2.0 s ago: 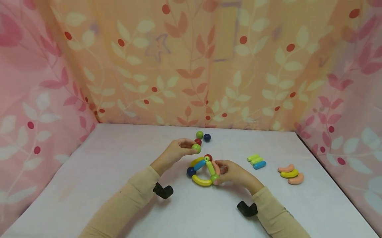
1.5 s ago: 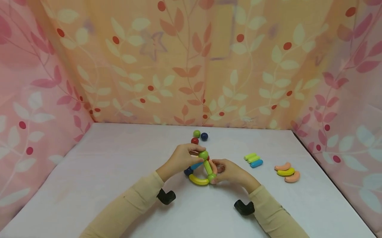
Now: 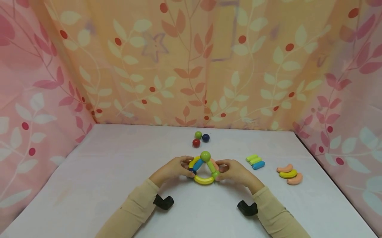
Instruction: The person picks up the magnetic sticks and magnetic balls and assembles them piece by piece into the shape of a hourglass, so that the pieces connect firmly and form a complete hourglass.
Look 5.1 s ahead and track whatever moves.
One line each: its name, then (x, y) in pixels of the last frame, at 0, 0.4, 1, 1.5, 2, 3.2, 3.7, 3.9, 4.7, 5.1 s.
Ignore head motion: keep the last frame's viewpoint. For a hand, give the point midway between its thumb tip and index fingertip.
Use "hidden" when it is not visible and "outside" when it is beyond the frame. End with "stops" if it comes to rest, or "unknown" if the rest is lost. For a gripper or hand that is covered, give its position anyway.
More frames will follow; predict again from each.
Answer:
blue straight magnetic stick: (258, 165) (258, 165) (258, 165) (256, 167) (251, 169) (205, 144) (202, 146) stops
right hand: (215, 172) (230, 159) (260, 163) (258, 167) (253, 172) (205, 143) (201, 146) (201, 146) (246, 147) (254, 151)

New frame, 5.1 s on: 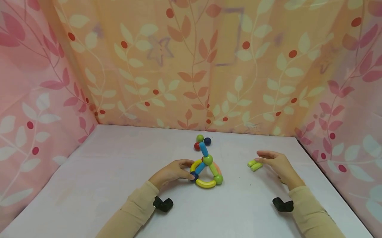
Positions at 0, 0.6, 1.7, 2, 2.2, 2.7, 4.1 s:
lime straight magnetic stick: (257, 167) (256, 167) (240, 165) (228, 157) (222, 150) (216, 149) (214, 151)
right hand: (256, 155) (258, 161) (239, 166) (226, 156) (221, 151) (215, 149) (212, 138)

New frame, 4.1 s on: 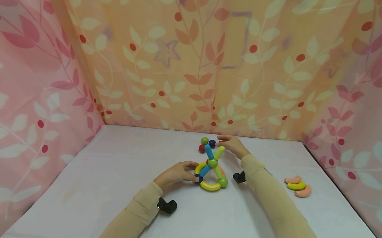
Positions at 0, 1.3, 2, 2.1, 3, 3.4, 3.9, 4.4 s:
dark blue magnetic ball: (213, 143) (218, 143) (210, 134) (207, 135) (204, 141) stops
right hand: (217, 140) (219, 142) (211, 132) (209, 133) (203, 140) (205, 135) (211, 135) (208, 138)

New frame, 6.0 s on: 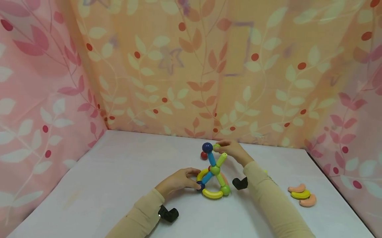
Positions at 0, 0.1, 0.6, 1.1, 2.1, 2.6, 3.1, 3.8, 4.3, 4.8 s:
green magnetic ball: (217, 147) (221, 148) (233, 145) (230, 149) stops
peach curved magnetic stick: (309, 202) (309, 202) (309, 202) (309, 202) (309, 202) (309, 202) (309, 202) (309, 202) (304, 200) (290, 184)
left hand: (201, 181) (201, 181) (201, 181) (201, 181) (208, 166) (215, 161) stops
right hand: (215, 147) (219, 147) (232, 144) (229, 148) (230, 149) (235, 148) (289, 166) (322, 201) (306, 195) unknown

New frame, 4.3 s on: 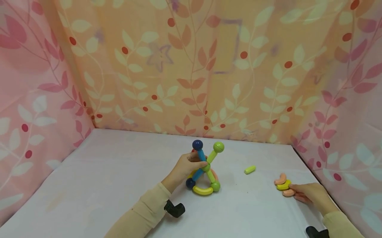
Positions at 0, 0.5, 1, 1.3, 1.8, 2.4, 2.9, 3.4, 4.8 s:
peach curved magnetic stick: (289, 193) (274, 176) (257, 158) (241, 145) (226, 134) (218, 135) (211, 135) (207, 139) (208, 140)
left hand: (207, 160) (207, 160) (207, 161) (207, 160) (207, 161) (206, 159) (198, 144) stops

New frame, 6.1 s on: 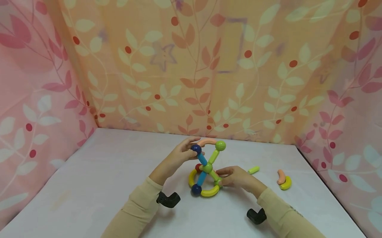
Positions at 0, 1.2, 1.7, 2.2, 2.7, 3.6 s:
lime straight magnetic stick: (254, 170) (254, 170) (252, 172) (250, 171) (225, 159) (216, 161)
right hand: (217, 179) (249, 163) (258, 168) (250, 170) (225, 159) (224, 154)

